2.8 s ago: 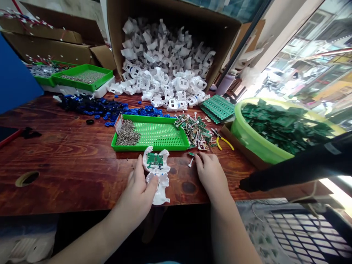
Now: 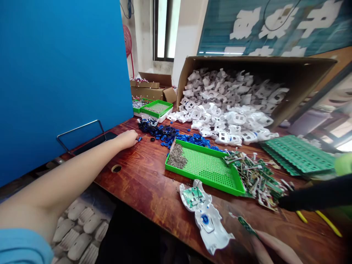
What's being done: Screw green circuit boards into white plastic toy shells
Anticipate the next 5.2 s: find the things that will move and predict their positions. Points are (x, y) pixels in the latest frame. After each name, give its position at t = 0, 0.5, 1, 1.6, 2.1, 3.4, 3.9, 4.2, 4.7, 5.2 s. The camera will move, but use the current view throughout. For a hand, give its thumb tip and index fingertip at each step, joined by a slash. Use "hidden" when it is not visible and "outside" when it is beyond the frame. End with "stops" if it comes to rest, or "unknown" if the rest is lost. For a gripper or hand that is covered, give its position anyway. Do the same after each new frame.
small green circuit board with wire: hidden (248, 223) (218, 260) outside outside outside outside outside outside outside
black and blue plastic insert: (139, 139) (175, 198) (192, 257) outside outside outside outside outside outside outside
left hand: (143, 140)/(143, 136) (175, 203)/(174, 196) outside outside outside outside/(208, 259) outside/(207, 260) outside/(210, 261) outside outside

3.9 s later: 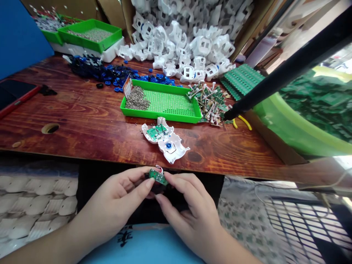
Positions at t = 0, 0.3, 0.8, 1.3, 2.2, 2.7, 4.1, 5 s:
white plastic toy shell with circuit board: (165, 140) (165, 140) (165, 140) (165, 140) (165, 140) (165, 140) (156, 158) (154, 166)
small green circuit board with wire: (158, 177) (158, 177) (155, 182) (154, 184) (155, 176) (186, 141) (182, 171) (157, 173)
black and blue plastic insert: (158, 188) (157, 188) (153, 189) (153, 194) (155, 187) (185, 148) (178, 172) (157, 185)
left hand: (157, 181)/(165, 168) (157, 180)/(167, 166) (156, 186)/(167, 170) (156, 191)/(168, 177) (154, 177)/(153, 166) (156, 172)/(154, 156) (153, 170)/(148, 150) (152, 192)/(152, 148)
right hand: (166, 198)/(166, 174) (165, 198)/(164, 175) (165, 196)/(157, 178) (164, 195)/(153, 183) (159, 197)/(163, 178) (183, 158)/(191, 139) (185, 187)/(187, 164) (168, 192)/(167, 169)

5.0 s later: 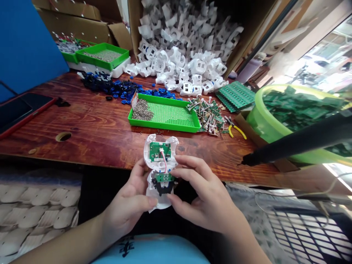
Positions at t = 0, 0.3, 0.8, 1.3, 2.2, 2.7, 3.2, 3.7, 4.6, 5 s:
white plastic toy shell with circuit board: (161, 171) (156, 171) (155, 169) (160, 175) (164, 154) (169, 148) (168, 150) (169, 150) (166, 149) (164, 149)
small green circuit board with wire: (163, 177) (158, 180) (155, 177) (158, 184) (162, 157) (168, 150) (167, 153) (167, 152) (165, 149) (163, 151)
black and blue plastic insert: (163, 188) (159, 187) (158, 184) (161, 191) (165, 165) (171, 156) (170, 158) (170, 157) (169, 155) (167, 156)
black electric screwdriver: (305, 137) (305, 137) (305, 137) (305, 137) (305, 137) (271, 69) (212, 54) (208, 63) (204, 70) (197, 72)
left hand: (161, 193)/(159, 155) (162, 183)/(159, 156) (160, 178)/(158, 159) (161, 185)/(160, 159) (168, 157)/(169, 149) (176, 149)/(177, 143) (173, 150)/(172, 145) (175, 147)/(172, 144) (175, 143)/(171, 141) (174, 144)/(169, 143)
right hand: (173, 194)/(172, 173) (170, 193)/(165, 178) (176, 182)/(175, 164) (168, 185)/(170, 186) (283, 128)/(346, 111) (252, 94)/(255, 89) (211, 72)/(213, 78) (204, 77)/(207, 85) (227, 32)/(208, 75) (219, 28)/(202, 79)

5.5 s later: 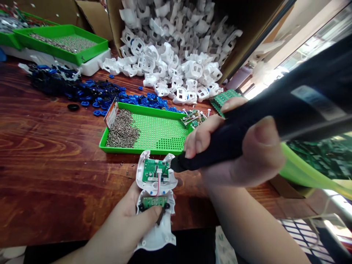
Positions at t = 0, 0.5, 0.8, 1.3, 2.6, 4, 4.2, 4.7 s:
black and blue plastic insert: (161, 213) (164, 213) (165, 213) (162, 207) (156, 205) (152, 208) (157, 208) (160, 207)
black electric screwdriver: hidden (254, 79) (239, 87) (242, 89) hidden hidden hidden (247, 85)
left hand: (169, 199)/(163, 181) (174, 204)/(164, 176) (175, 204)/(164, 176) (174, 208)/(165, 177) (163, 207)/(160, 173) (163, 205)/(160, 171) (169, 204)/(166, 179) (176, 207)/(168, 183)

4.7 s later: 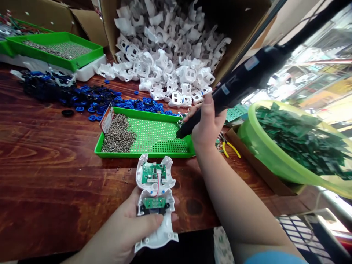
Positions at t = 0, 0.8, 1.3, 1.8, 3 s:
white plastic toy shell with circuit board: (156, 197) (153, 196) (149, 195) (144, 198) (160, 203)
small green circuit board with wire: (155, 203) (152, 201) (149, 200) (144, 203) (158, 208)
black and blue plastic insert: (157, 210) (154, 208) (152, 207) (146, 210) (164, 219)
left hand: (172, 209)/(164, 186) (167, 208)/(163, 188) (164, 208)/(159, 181) (158, 211)/(156, 185) (168, 206)/(169, 190)

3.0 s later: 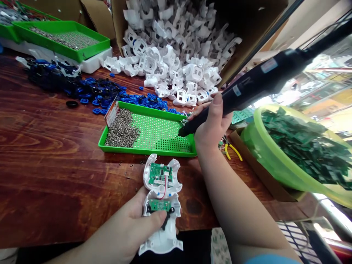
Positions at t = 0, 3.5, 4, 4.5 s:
white plastic toy shell with circuit board: (162, 200) (142, 226) (149, 241) (159, 249)
small green circuit board with wire: (160, 205) (143, 234) outside outside
left hand: (170, 204)/(171, 188) (150, 235)/(135, 183) outside/(173, 251) outside/(180, 259)

